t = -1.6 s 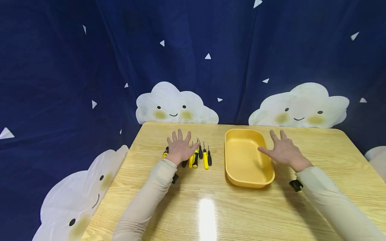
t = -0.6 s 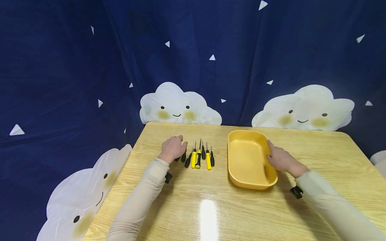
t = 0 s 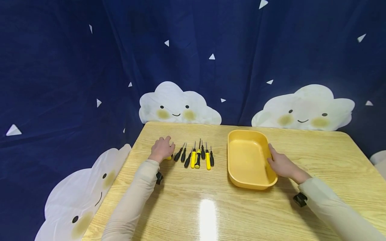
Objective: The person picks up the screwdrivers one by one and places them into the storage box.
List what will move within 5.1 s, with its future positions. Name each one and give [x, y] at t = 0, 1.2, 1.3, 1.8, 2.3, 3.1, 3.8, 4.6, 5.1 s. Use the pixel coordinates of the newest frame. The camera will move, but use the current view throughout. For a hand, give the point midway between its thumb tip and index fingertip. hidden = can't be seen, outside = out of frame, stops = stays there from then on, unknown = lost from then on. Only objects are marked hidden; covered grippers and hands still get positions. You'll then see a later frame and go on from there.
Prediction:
stubby black and yellow screwdriver: [169, 157] [172, 149] [172, 148] [170, 148] [171, 146] [174, 149] [186, 149] [207, 151] [223, 151]
left hand: [174, 140] [175, 145] [175, 145] [173, 145] [173, 146] [178, 141] [191, 143] [213, 145] [228, 144]

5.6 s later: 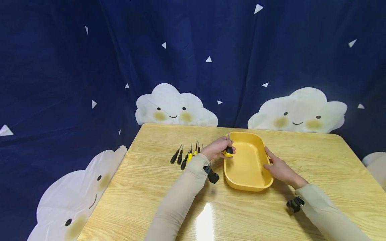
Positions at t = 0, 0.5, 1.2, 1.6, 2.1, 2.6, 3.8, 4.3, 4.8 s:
stubby black and yellow screwdriver: [229, 150] [238, 148] [248, 151] [247, 158] [248, 159] [252, 160] stops
left hand: [234, 144] [244, 144] [252, 147] [252, 153] [252, 155] [251, 152] [224, 137] [206, 142] [192, 144]

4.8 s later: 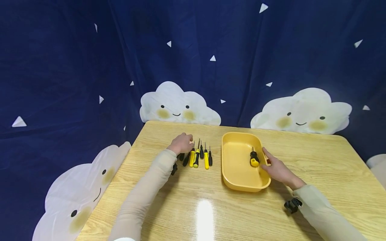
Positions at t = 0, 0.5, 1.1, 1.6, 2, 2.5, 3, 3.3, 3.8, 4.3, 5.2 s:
small black screwdriver: [177, 153] [177, 153] [180, 149] [180, 146] [179, 142] [184, 137] [192, 137] [198, 141] [211, 144] [226, 144] [240, 149]
left hand: [195, 142] [182, 147] [180, 151] [180, 151] [179, 146] [186, 141] [196, 138] [203, 137] [216, 138] [231, 138] [245, 142]

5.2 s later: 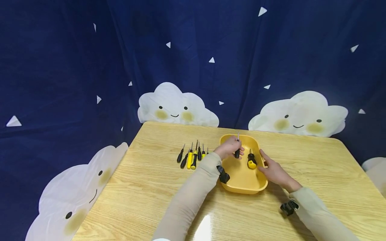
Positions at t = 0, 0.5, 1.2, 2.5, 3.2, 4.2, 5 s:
small black screwdriver: [238, 151] [239, 154] [242, 160] [245, 162] stops
left hand: [243, 144] [244, 149] [247, 157] [249, 146] [234, 140] [202, 141] [185, 151]

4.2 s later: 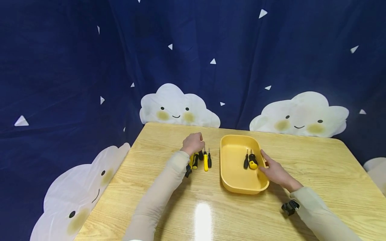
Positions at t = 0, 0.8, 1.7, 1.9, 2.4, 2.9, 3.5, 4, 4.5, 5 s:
small black screwdriver: hidden [184, 149] [184, 149] [182, 147] [186, 143] [195, 141] [209, 140] [220, 143] [232, 146] [238, 148]
left hand: [204, 141] [186, 152] [185, 154] [184, 149] [188, 145] [198, 144] [214, 142] [225, 139] [238, 139] [243, 141]

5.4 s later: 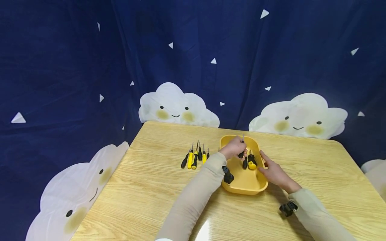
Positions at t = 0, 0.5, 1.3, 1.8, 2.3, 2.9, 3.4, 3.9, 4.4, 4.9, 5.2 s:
small black screwdriver: [242, 151] [241, 154] [239, 160] stops
left hand: [247, 146] [246, 150] [242, 151] [242, 155] [242, 154] [240, 141] [230, 135] [214, 137] [200, 146] [191, 150] [190, 151]

